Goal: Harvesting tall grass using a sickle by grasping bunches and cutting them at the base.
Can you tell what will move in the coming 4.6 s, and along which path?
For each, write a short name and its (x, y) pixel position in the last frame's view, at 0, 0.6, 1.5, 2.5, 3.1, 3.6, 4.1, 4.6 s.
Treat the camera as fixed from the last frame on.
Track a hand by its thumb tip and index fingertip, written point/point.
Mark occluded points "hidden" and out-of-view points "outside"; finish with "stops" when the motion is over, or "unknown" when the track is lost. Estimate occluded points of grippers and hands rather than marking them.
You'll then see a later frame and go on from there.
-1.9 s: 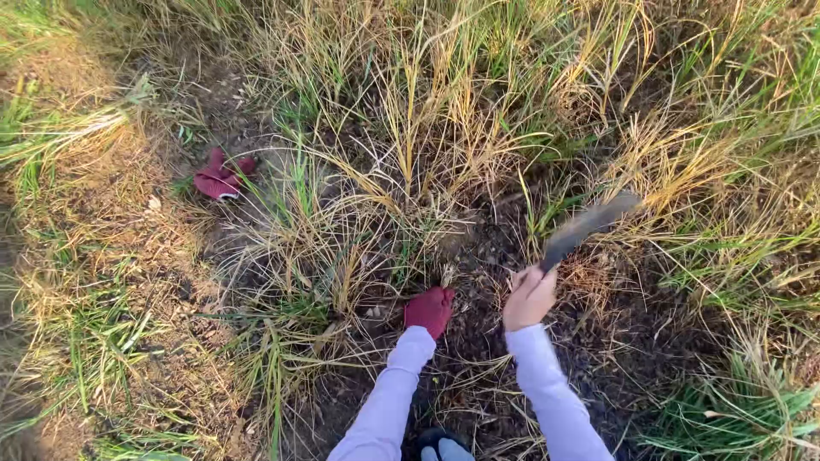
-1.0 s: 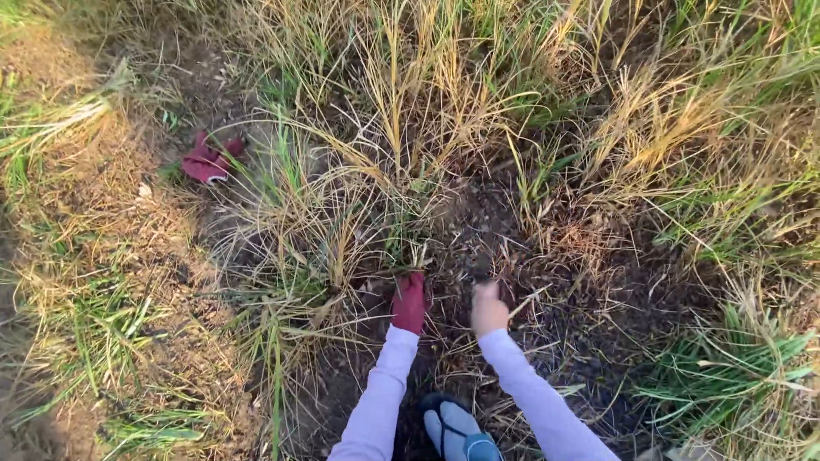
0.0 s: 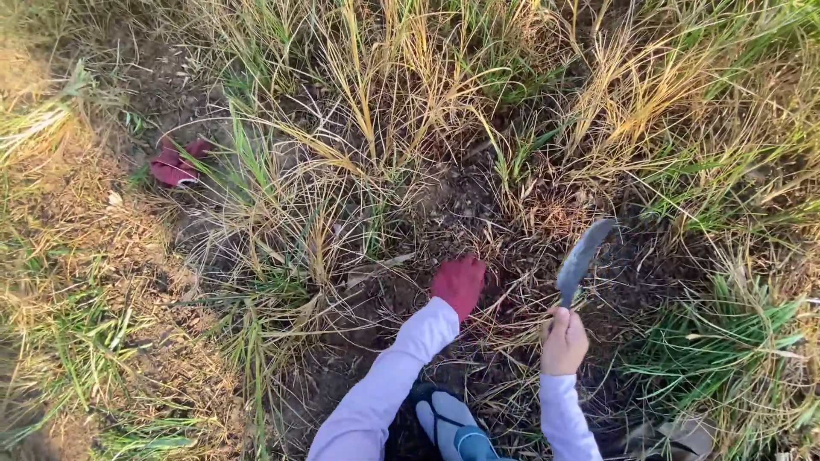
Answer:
curved metal sickle: (578, 261) (530, 275) (524, 245) (608, 222) (519, 252) (561, 264) (639, 163) (515, 186)
small tuft of green grass: (511, 164) (511, 164) (511, 164) (511, 164) (511, 164) (510, 143) (500, 196) (495, 195)
wisp of dry grass stems: hidden hidden hidden (516, 240) (528, 279) hidden hidden hidden
left hand: (486, 275)/(480, 267) (469, 258)/(468, 263) (448, 291)/(453, 294) (514, 246)/(503, 252) (516, 288)/(508, 291) (512, 180)/(520, 172) (503, 201)/(495, 212) (500, 201)/(505, 216)
right hand: (566, 308)/(545, 311) (538, 317)/(527, 325) (518, 300)/(513, 306) (585, 278)/(576, 281) (536, 296)/(531, 310) (564, 314)/(552, 322) (582, 208)/(574, 210) (534, 224)/(541, 232)

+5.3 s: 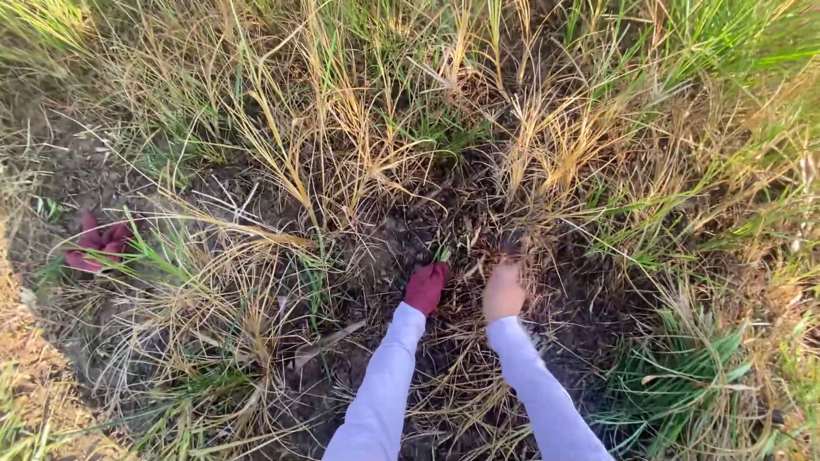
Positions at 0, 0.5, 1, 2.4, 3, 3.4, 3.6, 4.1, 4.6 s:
curved metal sickle: (511, 243) (460, 250) (516, 272) (304, 332) (352, 284) (399, 326) (512, 376) outside (245, 408)
small tuft of green grass: (442, 257) (420, 253) (483, 324) (483, 384) stops
long green grass stalk: hidden hidden hidden hidden (246, 458) (298, 419) (346, 383) hidden hidden
bunch of long yellow grass: (246, 343) (246, 343) (246, 343) (246, 343) (246, 343) (246, 343) (246, 343) (231, 330) (196, 411)
left hand: (443, 264)/(451, 277) (419, 259)/(424, 265) (483, 340)/(478, 330) (298, 377)/(281, 387) (248, 425)/(241, 433) (295, 422)/(301, 422) (348, 381)/(350, 368) (257, 368)/(262, 337) (219, 402)/(206, 391)
right hand: (501, 272)/(498, 279) (466, 283)/(472, 289) (516, 328)/(513, 325) (335, 360)/(351, 366) (340, 349)/(342, 347) (408, 384)/(408, 379) (460, 446)/(458, 439) outside outside

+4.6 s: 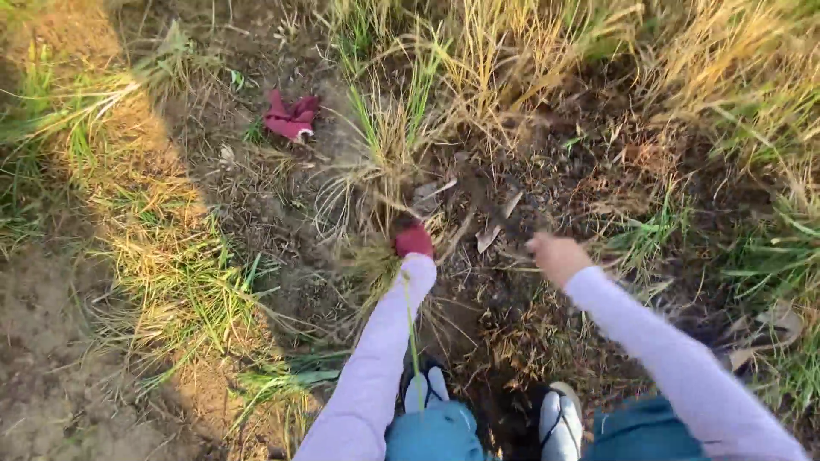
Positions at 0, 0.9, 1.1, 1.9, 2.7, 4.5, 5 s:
curved metal sickle: (497, 211) (546, 198) (461, 204) (451, 240) (514, 201) hidden hidden
bunch of long yellow grass: (391, 250) (423, 241) (427, 241) (423, 240) (426, 244) (453, 249) (428, 257)
left hand: (424, 235)/(413, 227) (434, 256)/(417, 250) (430, 258)/(416, 243) (433, 249)/(414, 242) (425, 242)/(408, 241) (455, 259)/(419, 242) (462, 248)/(433, 198)
right hand: (540, 257)/(543, 257) (506, 234)/(501, 238) (477, 246)/(483, 251) (476, 274)/(478, 279) (485, 242)/(485, 235) unknown

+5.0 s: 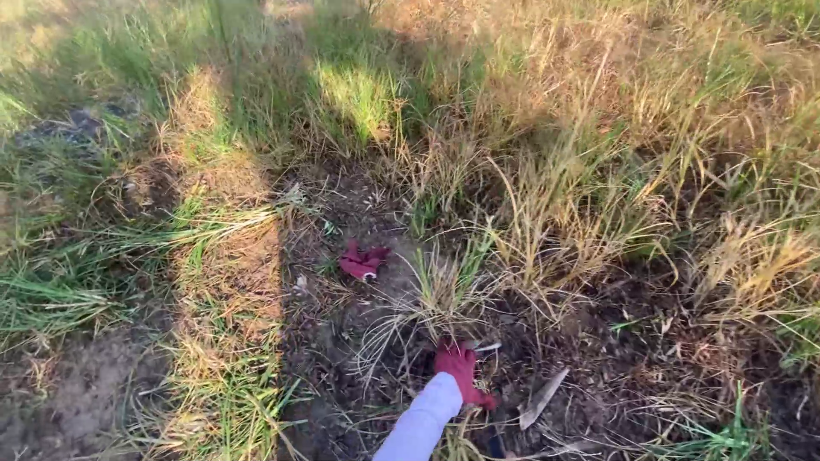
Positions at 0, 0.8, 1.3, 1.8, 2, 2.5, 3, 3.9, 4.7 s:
curved metal sickle: hidden (497, 361) (492, 351) (537, 352) (502, 404) (538, 425) (495, 416) (468, 403) (522, 454)
bunch of long yellow grass: (461, 407) (460, 408) (464, 422) (470, 427) (469, 426) (442, 400) (432, 390) (423, 385) (431, 386)
left hand: (497, 405)/(472, 348) (446, 404)/(447, 417) (451, 430)/(451, 412) (454, 429)/(450, 420) (461, 432)/(450, 422) (511, 408)/(484, 408) (470, 411)/(455, 419) (457, 392)/(463, 402) (506, 407)/(490, 382)

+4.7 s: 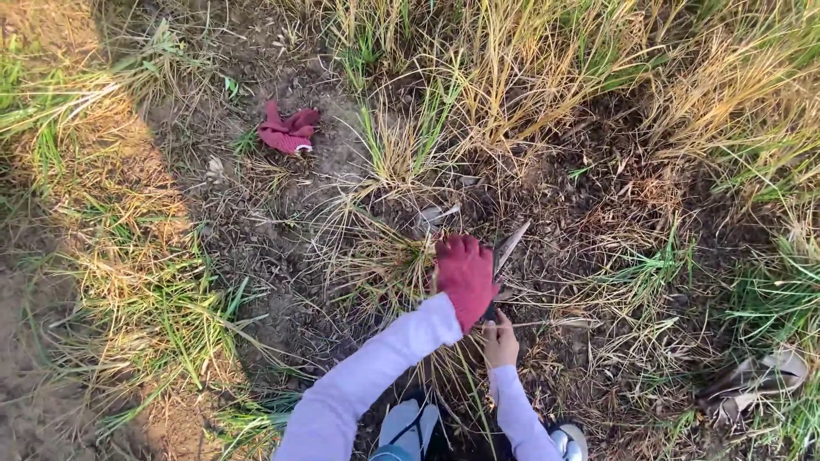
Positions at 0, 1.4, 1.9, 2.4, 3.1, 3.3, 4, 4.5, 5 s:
curved metal sickle: (492, 305) (446, 256) (462, 255) (461, 256) (596, 185) (502, 246) (474, 238) (485, 244) (471, 211)
bunch of long yellow grass: (407, 265) (419, 269) (424, 260) (426, 269) (417, 271) (420, 269) (425, 281) stops
left hand: (488, 274)/(470, 252) (419, 284)/(415, 269) (426, 280)/(413, 272) (427, 277)/(412, 280) (428, 268)/(415, 267) (431, 270)/(419, 274) (428, 294)/(421, 291) (431, 298)/(427, 296) (435, 283)/(430, 299)
right hand: (489, 321)/(496, 308) (471, 283)/(478, 279) (462, 294)/(472, 301) (474, 300)/(476, 296) (544, 244)/(528, 246) (477, 286)/(477, 283) (487, 277)/(496, 285) (494, 275)/(494, 275) (499, 262)/(499, 268)

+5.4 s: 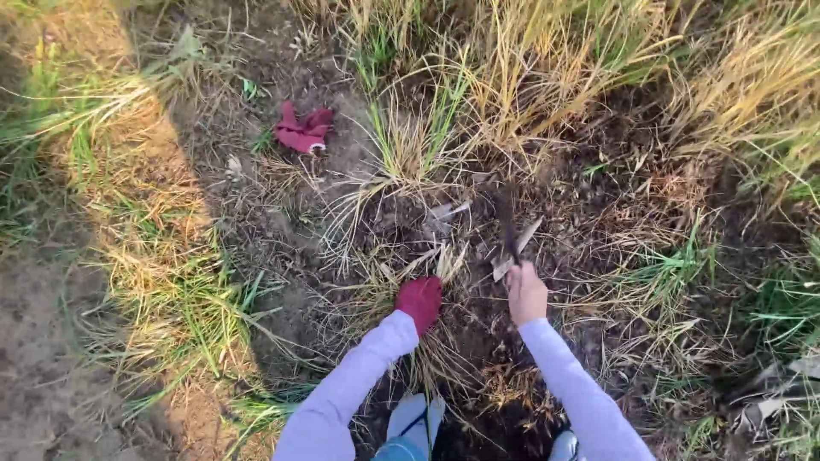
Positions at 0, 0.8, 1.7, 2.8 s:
curved metal sickle: (506, 225) (490, 279) (486, 293) (467, 262)
bunch of long yellow grass: (436, 277) (435, 272) (612, 106) hidden
left hand: (437, 307)/(436, 305) (454, 266)/(439, 258) (635, 151)/(603, 113) (442, 253)/(439, 265)
right hand: (518, 280)/(515, 278) (496, 319)/(489, 330) (478, 326)/(471, 332) (485, 303)/(488, 304)

